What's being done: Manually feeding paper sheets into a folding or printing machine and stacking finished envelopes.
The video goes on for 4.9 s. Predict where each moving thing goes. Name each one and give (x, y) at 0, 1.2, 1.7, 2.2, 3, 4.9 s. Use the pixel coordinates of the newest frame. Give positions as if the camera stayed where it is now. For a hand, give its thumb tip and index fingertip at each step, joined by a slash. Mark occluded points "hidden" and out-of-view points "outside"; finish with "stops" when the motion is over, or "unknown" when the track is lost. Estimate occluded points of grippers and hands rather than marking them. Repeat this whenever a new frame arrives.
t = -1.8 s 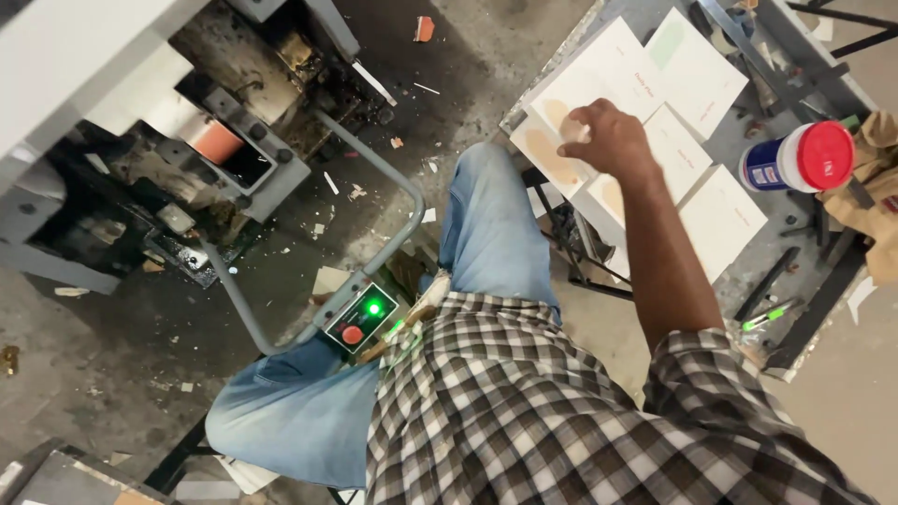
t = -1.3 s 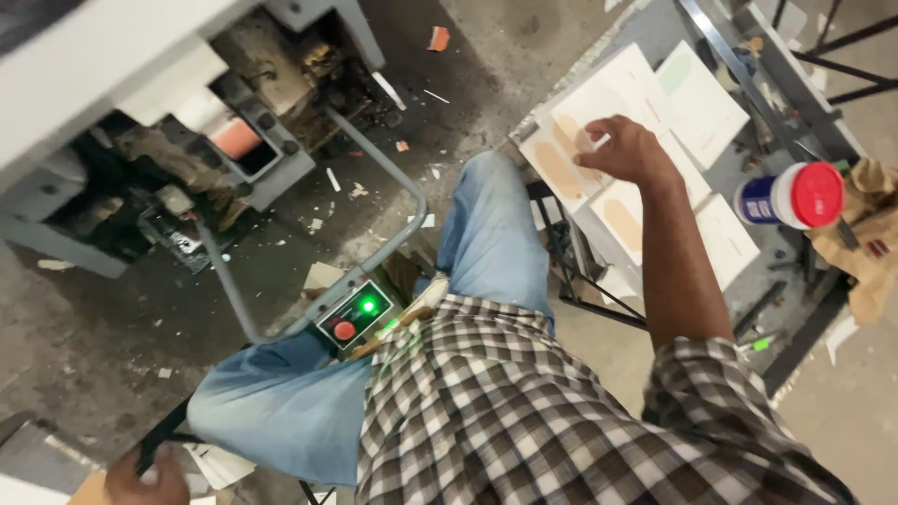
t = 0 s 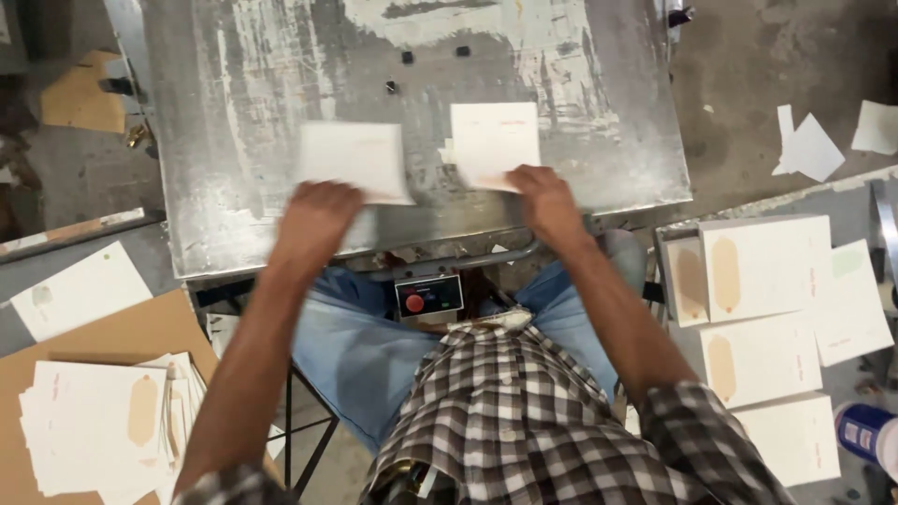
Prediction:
white printed envelope sheet: (354, 161) hidden hidden hidden (92, 426) hidden
white printed envelope sheet: (495, 143) hidden hidden hidden (439, 93) hidden
white printed envelope sheet: (768, 267) (768, 267) (790, 258) (793, 260) (764, 258) hidden
right hand: (532, 189)/(514, 173) (491, 133)/(501, 100) (695, 288)/(738, 271) (712, 290)/(731, 270) (766, 285)/(764, 270) (630, 212)/(651, 190)

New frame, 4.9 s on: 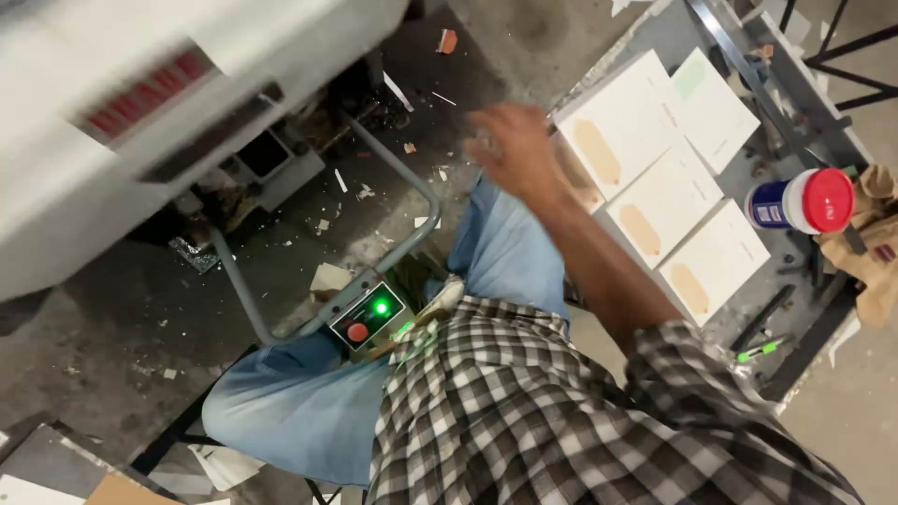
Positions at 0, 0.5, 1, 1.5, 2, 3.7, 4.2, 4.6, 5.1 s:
white printed envelope sheet: hidden hidden hidden hidden (203, 166) hidden hidden hidden outside
white printed envelope sheet: (620, 123) (615, 111) (626, 117) (607, 120) (538, 36) hidden hidden hidden hidden
white printed envelope sheet: hidden hidden hidden (592, 141) (592, 141) (592, 141) (624, 118) (626, 119) (592, 139)
right hand: (465, 148)/(469, 117) (582, 172)/(599, 139) (596, 176)/(598, 150) (616, 145)/(612, 132) (566, 113)/(554, 103) (429, 151)/(432, 122) (575, 181)/(592, 150) (586, 176)/(594, 145) (606, 158)/(601, 146)

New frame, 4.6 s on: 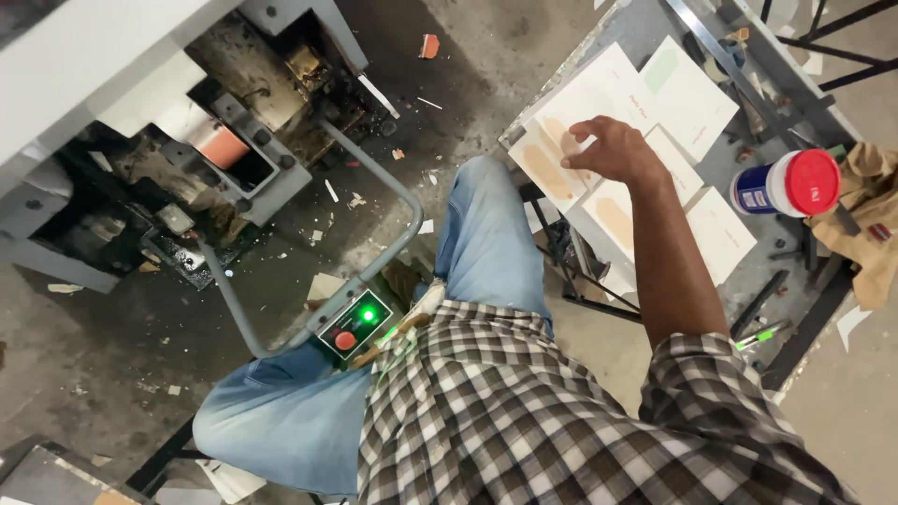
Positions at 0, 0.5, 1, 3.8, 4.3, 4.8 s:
white printed envelope sheet: hidden hidden (163, 173) hidden outside outside
white printed envelope sheet: (599, 104) (568, 126) (545, 63) hidden (85, 98) (191, 160)
white printed envelope sheet: hidden hidden (563, 131) (594, 94) (567, 103) (497, 55)
right hand: (567, 163)/(574, 132) (586, 144)/(581, 133) (581, 111)/(573, 96) (570, 155)/(578, 128) (588, 131)/(582, 115) (514, 87)/(511, 74)

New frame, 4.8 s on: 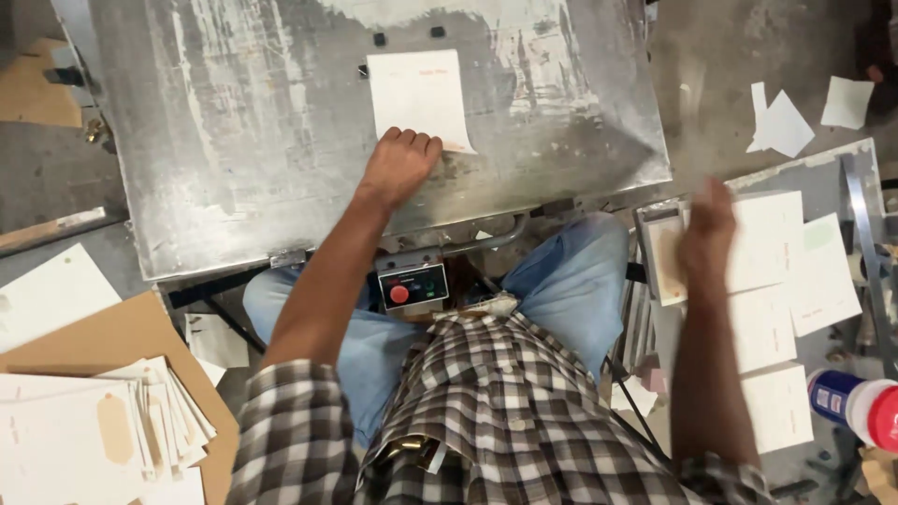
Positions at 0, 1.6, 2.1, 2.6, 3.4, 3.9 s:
white printed envelope sheet: (418, 100) hidden hidden hidden (63, 437) (63, 437)
white printed envelope sheet: (706, 161) hidden hidden hidden (412, 87) (318, 154)
white printed envelope sheet: (761, 241) (761, 241) (778, 226) (774, 226) (762, 215) (458, 115)
right hand: (701, 194)/(701, 181) (568, 166)/(582, 141) (690, 264)/(718, 246) (698, 266)/(712, 245) (754, 251)/(755, 238) (495, 170)/(478, 155)

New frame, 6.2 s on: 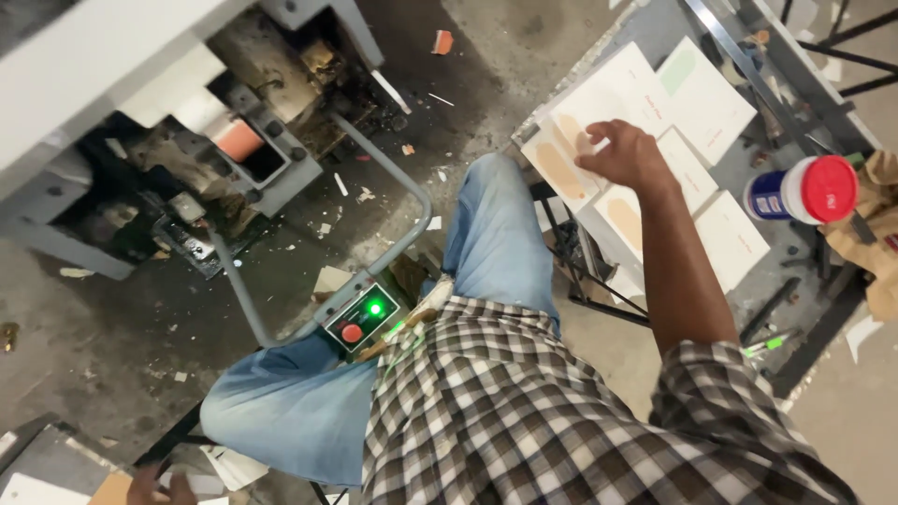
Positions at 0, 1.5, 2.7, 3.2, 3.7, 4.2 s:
white printed envelope sheet: hidden (11, 425) hidden hidden hidden outside
white printed envelope sheet: (608, 107) (158, 205) hidden hidden hidden hidden
white printed envelope sheet: hidden (612, 112) (612, 112) (603, 98) (608, 102) (594, 108)
left hand: (182, 455)/(164, 445) (114, 450)/(112, 427) unknown
right hand: (581, 165)/(591, 136) (302, 193)/(273, 192) (485, 145)/(489, 112) (571, 162)/(585, 132) (583, 162)/(588, 134) (612, 132)/(605, 122)

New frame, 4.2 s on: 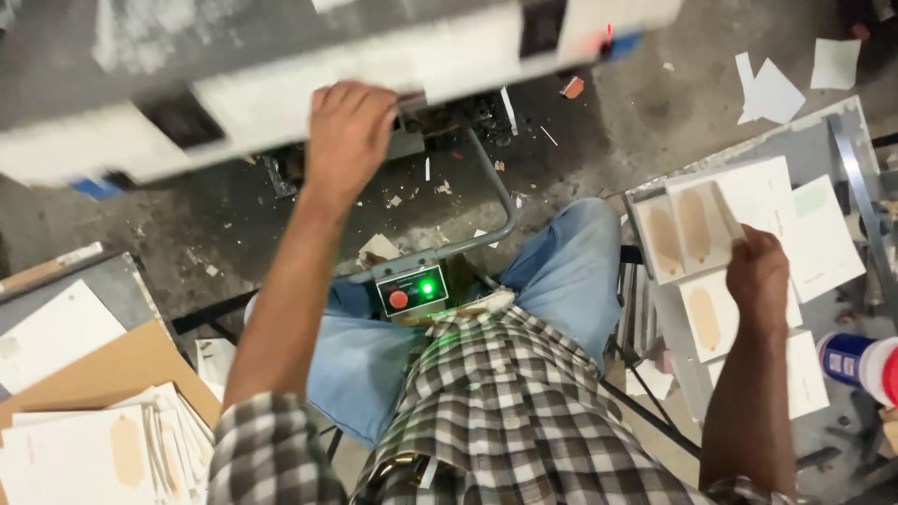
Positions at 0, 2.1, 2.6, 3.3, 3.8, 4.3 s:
white printed envelope sheet: (731, 215) hidden hidden hidden (378, 59) (388, 114)
white printed envelope sheet: (699, 224) (699, 224) (734, 211) (752, 216) (746, 207) (500, 111)
right hand: (743, 243)/(740, 232) (598, 171)/(616, 148) (683, 246)/(711, 226) (716, 256)/(716, 239) (754, 236)/(750, 222) (545, 159)/(539, 145)

